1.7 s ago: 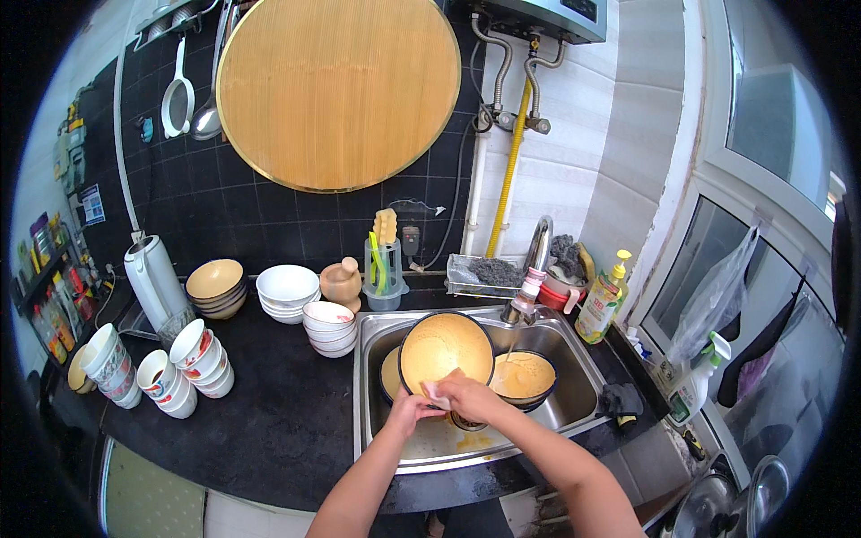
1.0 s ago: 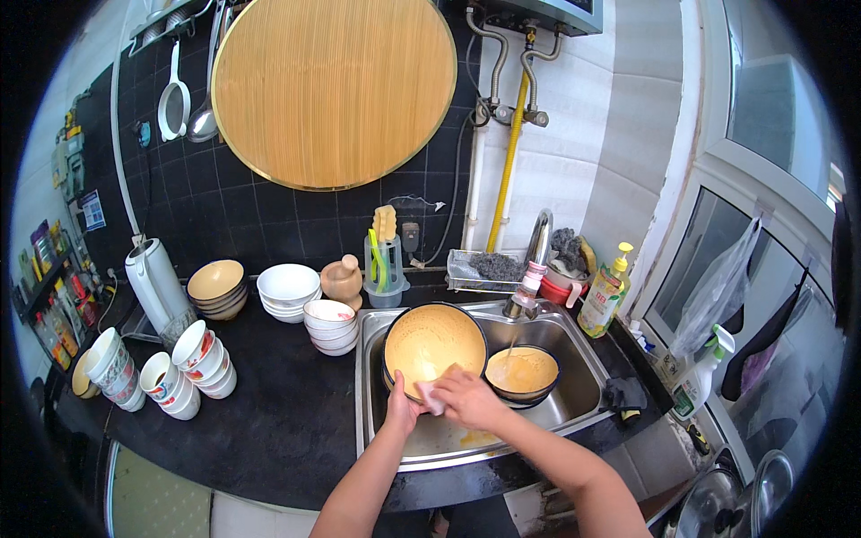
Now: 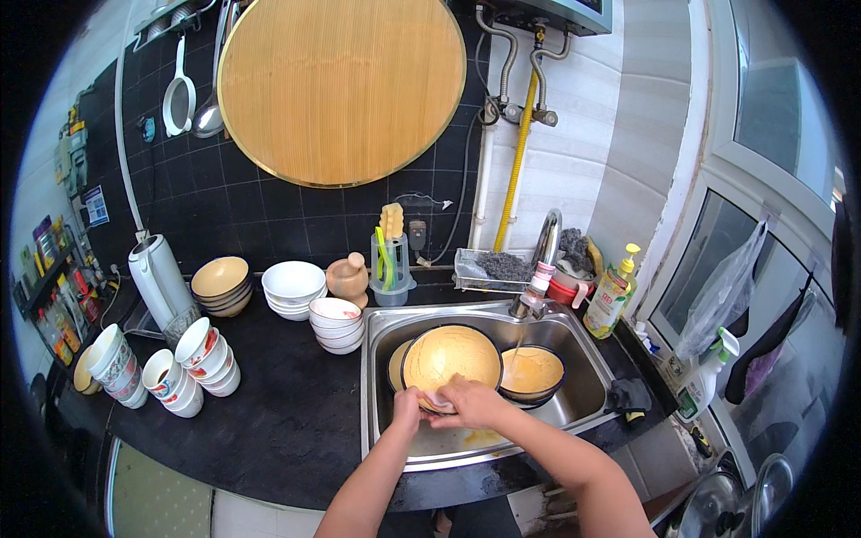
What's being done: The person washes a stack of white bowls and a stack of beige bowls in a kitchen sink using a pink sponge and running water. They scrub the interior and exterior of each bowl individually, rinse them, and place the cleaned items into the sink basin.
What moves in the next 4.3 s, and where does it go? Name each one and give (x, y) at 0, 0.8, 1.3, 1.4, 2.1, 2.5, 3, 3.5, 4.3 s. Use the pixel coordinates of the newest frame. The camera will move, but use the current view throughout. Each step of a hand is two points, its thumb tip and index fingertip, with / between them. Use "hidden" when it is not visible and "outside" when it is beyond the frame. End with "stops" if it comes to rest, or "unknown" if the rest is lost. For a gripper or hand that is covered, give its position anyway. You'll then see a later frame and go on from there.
pink sponge: (439, 398) (442, 396) (444, 394) (448, 391) (412, 378) (479, 376) (541, 369) (554, 371) (569, 364)
beige bowl with dark rim: (452, 366) (467, 366) (438, 363) (440, 360) (445, 376) (438, 373) (483, 348) (492, 339) (525, 360)
left hand: (419, 389)/(428, 390) (418, 372)/(436, 370) (393, 375)/(407, 366) (393, 375)/(407, 367) (394, 371)/(410, 370) (387, 369)/(403, 365) (452, 339)/(460, 334) (481, 331)/(482, 327) (532, 376)/(526, 372)
right hand: (443, 413)/(446, 396) (516, 339)/(510, 338) (450, 412)/(432, 395) (448, 418)/(430, 402) (417, 387)/(408, 369) (488, 367)/(480, 350) (564, 357)/(557, 347) (576, 361)/(573, 350) (584, 359)/(583, 350)

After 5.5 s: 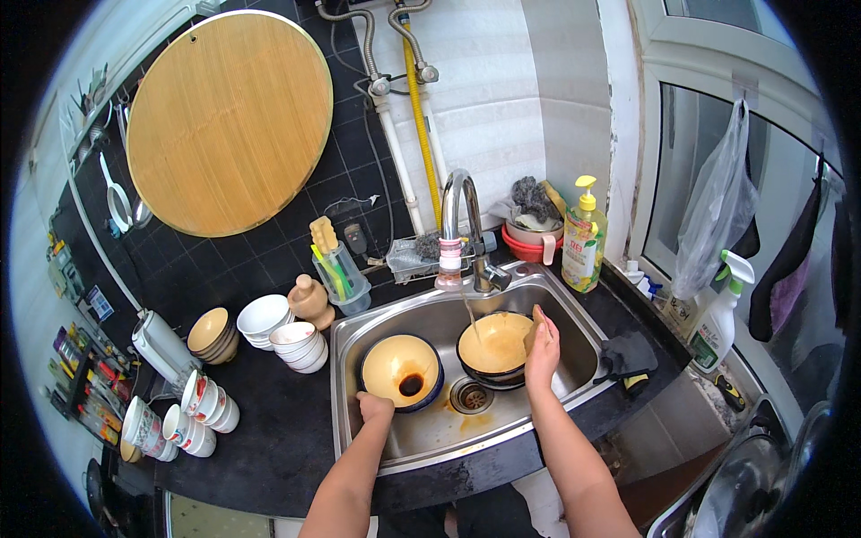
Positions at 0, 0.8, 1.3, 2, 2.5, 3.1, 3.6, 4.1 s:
pink sponge: (533, 334) (525, 335) (514, 340) (444, 379) (418, 387) (434, 374) (378, 354) (445, 370)
beige bowl with dark rim: (400, 370) (396, 347) (409, 358) (430, 359) (432, 358) (432, 362) (448, 371) (413, 356)
left hand: (386, 398)/(364, 394) (371, 377)/(384, 379) (388, 391)/(407, 397) (408, 394)/(411, 378) (414, 400)/(418, 379) (409, 401)/(416, 383) (414, 406)/(427, 399) (403, 393)/(399, 372)
right hand: (542, 323)/(542, 314) (535, 324)/(534, 316) (527, 331)/(524, 321) (439, 401)/(438, 392) (424, 400)/(409, 389) (437, 385)/(428, 378) (392, 374)/(380, 366) (448, 372)/(456, 356)

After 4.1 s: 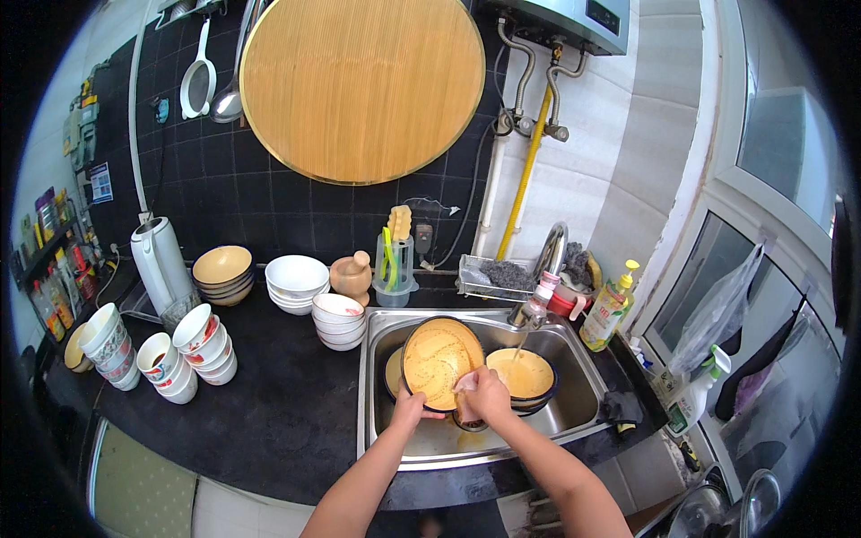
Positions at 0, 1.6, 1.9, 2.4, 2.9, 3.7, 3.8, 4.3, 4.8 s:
pink sponge: (467, 383) hidden (486, 338) (539, 364) (563, 363) (566, 351) (564, 351) (553, 349) (504, 365)
beige bowl with dark rim: (441, 363) (460, 381) (462, 382) (499, 363) (522, 359) (524, 369) stops
beige bowl with blue rim: (393, 373) (393, 373) (393, 373) (393, 373) (393, 373) (393, 373) (393, 373) (401, 369) (424, 367)
left hand: (424, 396)/(422, 375) (428, 410)/(435, 406) (422, 406)/(428, 405) (451, 381)/(455, 383) (479, 358)/(482, 378) (394, 398)/(372, 391) (399, 404)/(383, 406) (388, 370)/(385, 378) (418, 365)/(414, 362)
right hand: (470, 386)/(481, 374) (490, 345)/(464, 351) (494, 346)/(472, 350) (557, 361)/(537, 355) (568, 366)/(556, 364) (565, 359)/(563, 356) (564, 359)/(561, 355) (554, 357)/(549, 356) (518, 364)/(507, 373)

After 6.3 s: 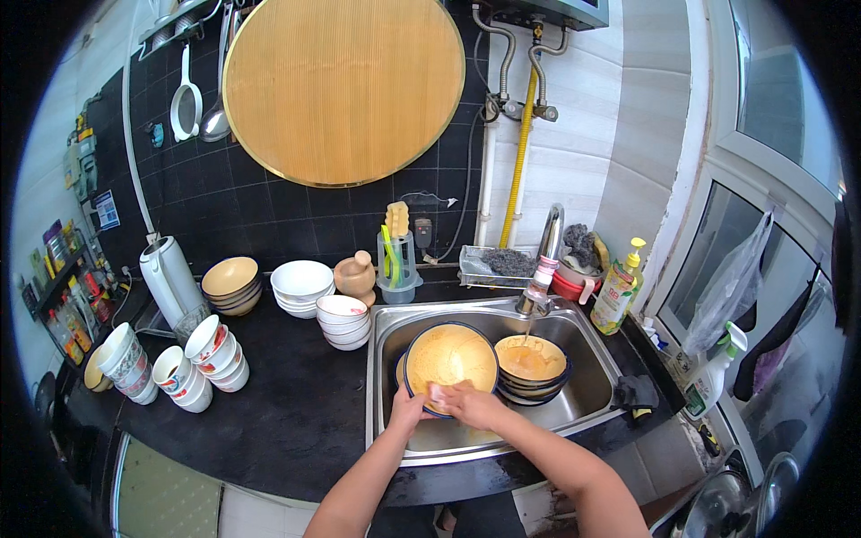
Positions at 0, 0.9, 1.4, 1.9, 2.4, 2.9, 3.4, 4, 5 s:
pink sponge: (439, 395) (478, 370) (443, 395) (455, 344) (495, 395) (518, 385) (552, 379) (575, 363) (567, 361)
beige bowl with blue rim: (451, 367) (454, 371) (442, 362) (473, 395) (450, 369) (487, 338) (528, 352) stops
beige bowl with thick blue rim: (401, 373) (401, 373) (401, 373) (401, 373) (401, 373) (401, 373) (401, 373) (401, 373) (425, 380)
left hand: (427, 396)/(425, 377) (432, 393)/(431, 375) (410, 377)/(414, 372) (437, 397)/(441, 389) (414, 385)/(412, 374) (427, 381)/(430, 375) (411, 383)/(415, 383) (413, 401)/(403, 404) (408, 392)/(408, 397)
right hand: (456, 407)/(448, 397) (484, 378)/(475, 369) (454, 410)/(451, 395) (467, 368)/(461, 341) (485, 369)/(488, 373) (522, 361)/(521, 362) (557, 359)/(564, 365) (580, 356)/(585, 359) (571, 356)/(576, 357)

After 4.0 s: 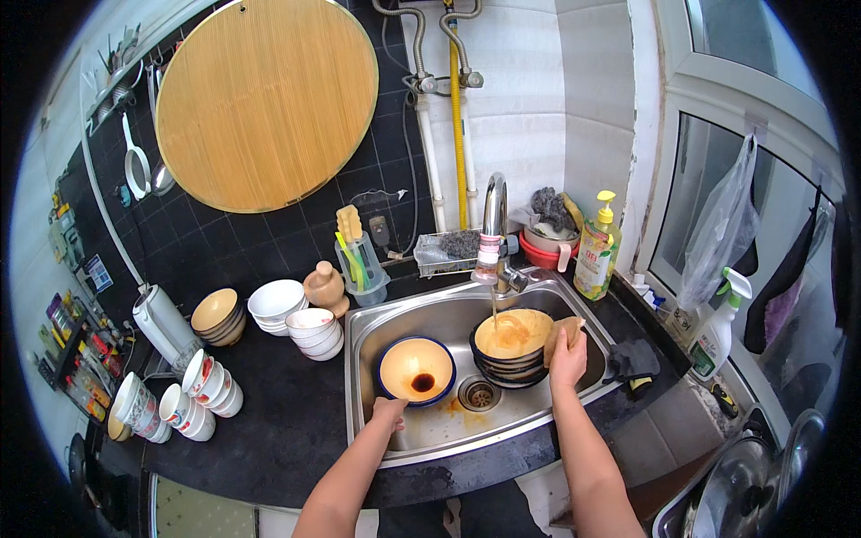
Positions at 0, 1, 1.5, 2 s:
pink sponge: (561, 338) (551, 336) (549, 337) (462, 358)
left hand: (405, 399)/(396, 402) (399, 390)/(401, 394) (401, 376)/(397, 375) (395, 386)/(391, 391)
right hand: (564, 330)/(572, 331) (554, 331)/(561, 331) (550, 331)/(558, 331) (477, 365)/(474, 352)

